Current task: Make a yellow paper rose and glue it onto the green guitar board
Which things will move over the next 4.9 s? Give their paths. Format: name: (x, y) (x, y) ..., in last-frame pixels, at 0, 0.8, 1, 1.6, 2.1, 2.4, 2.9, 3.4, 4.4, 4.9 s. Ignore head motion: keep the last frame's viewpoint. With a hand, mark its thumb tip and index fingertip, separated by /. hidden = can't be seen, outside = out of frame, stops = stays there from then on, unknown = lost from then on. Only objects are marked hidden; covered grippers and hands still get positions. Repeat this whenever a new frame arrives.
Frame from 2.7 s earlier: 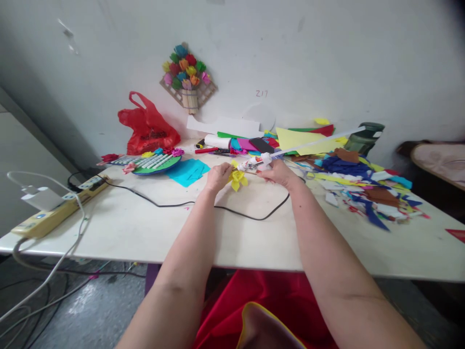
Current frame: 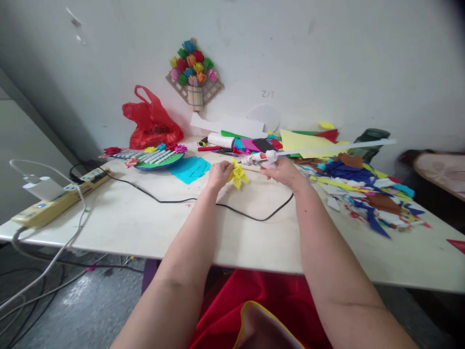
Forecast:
yellow paper flower on a stick: (238, 174) (215, 160) (213, 158) (228, 162) (237, 170) (240, 174) (242, 177) stops
white hot glue gun: (264, 158) (272, 158) (265, 164) (250, 169) (254, 168) (260, 164) stops
left hand: (232, 165)/(232, 170) (206, 154)/(209, 158) (203, 153)/(206, 157) (221, 153)/(221, 159) (233, 162)/(231, 165) (238, 165)/(236, 169) (241, 169)/(238, 172) (242, 168)/(238, 172) (240, 176)/(239, 172) (242, 176)/(240, 171)
right hand: (261, 171)/(265, 173) (269, 169)/(268, 165) (268, 175)/(265, 166) (257, 179)/(251, 172) (254, 168)/(253, 162) (252, 174)/(247, 165) (250, 174)/(244, 169) (250, 175)/(242, 170) (251, 175)/(243, 172) (251, 174)/(244, 167)

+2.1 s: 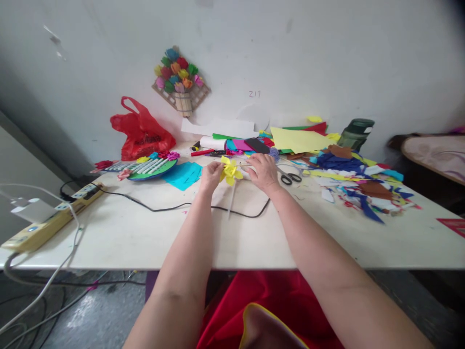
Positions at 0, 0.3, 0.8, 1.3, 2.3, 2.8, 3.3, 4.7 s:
yellow paper flower on a stick: (231, 172) (234, 176) (236, 178) (237, 180) (237, 181) (238, 178) (237, 177) (234, 171)
left hand: (225, 164)/(224, 168) (231, 167)/(230, 171) (234, 170)/(232, 174) (235, 170)/(232, 174) (234, 178)/(233, 174) (236, 178)/(234, 173) (236, 177)/(234, 171) (230, 172)/(227, 167)
right hand: (247, 169)/(246, 163) (246, 174)/(240, 166) (244, 175)/(237, 170) (244, 176)/(236, 171) (245, 175)/(237, 173) (245, 174)/(238, 169) (245, 174)/(238, 170) (250, 169)/(254, 176)

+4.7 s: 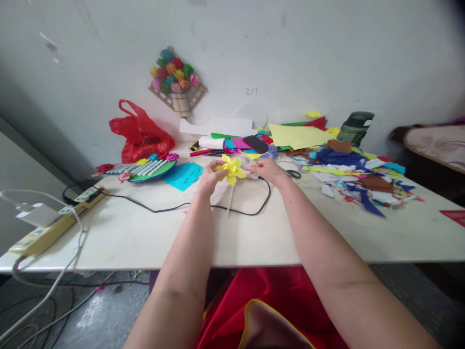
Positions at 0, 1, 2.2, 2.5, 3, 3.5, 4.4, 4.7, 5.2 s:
yellow paper flower on a stick: (232, 170) (236, 169) (236, 172) (237, 176) (238, 181) (238, 178) (238, 186) stops
left hand: (228, 171)/(225, 166) (226, 163)/(226, 158) (200, 163)/(200, 166) (219, 158)/(223, 161) (235, 173)/(230, 178) (233, 170)/(230, 174) (238, 174)/(233, 177) stops
right hand: (248, 168)/(252, 174) (246, 166)/(248, 166) (248, 168)/(249, 166) (248, 171)/(247, 170) (245, 172)/(243, 170) (242, 169)/(251, 173) (238, 172)/(247, 175) stops

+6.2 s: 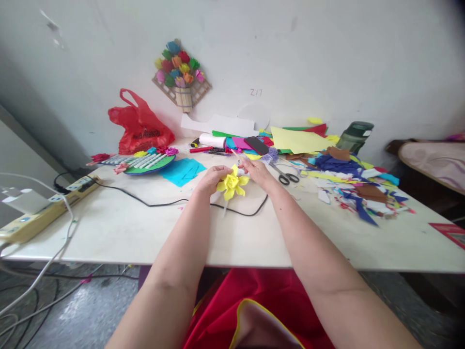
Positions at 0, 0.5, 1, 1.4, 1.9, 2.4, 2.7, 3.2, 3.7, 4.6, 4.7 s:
right hand: (241, 161)/(239, 170) (242, 165)/(238, 168) (241, 172)/(236, 171) stops

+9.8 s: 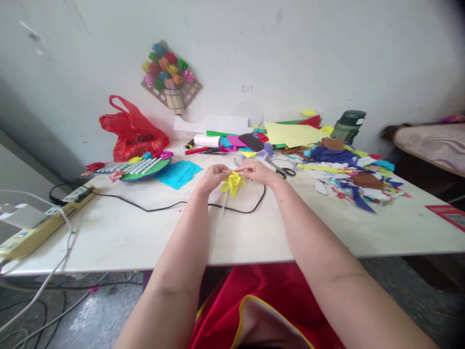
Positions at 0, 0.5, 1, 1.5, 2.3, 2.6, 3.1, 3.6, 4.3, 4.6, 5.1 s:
yellow paper flower on a stick: (233, 183) (233, 183) (231, 178) stops
left hand: (234, 173)/(231, 174) (234, 173)/(231, 174) (225, 166)/(228, 167) (234, 171)/(225, 160) (235, 172)/(227, 166) (234, 173)/(227, 166) (233, 172)/(226, 165) (232, 170)/(225, 165) (232, 171)/(224, 163) (232, 171)/(225, 163) (230, 171)/(227, 168)
right hand: (238, 173)/(233, 173) (239, 174)/(234, 176) (238, 170)/(233, 171) (241, 166)/(235, 168) stops

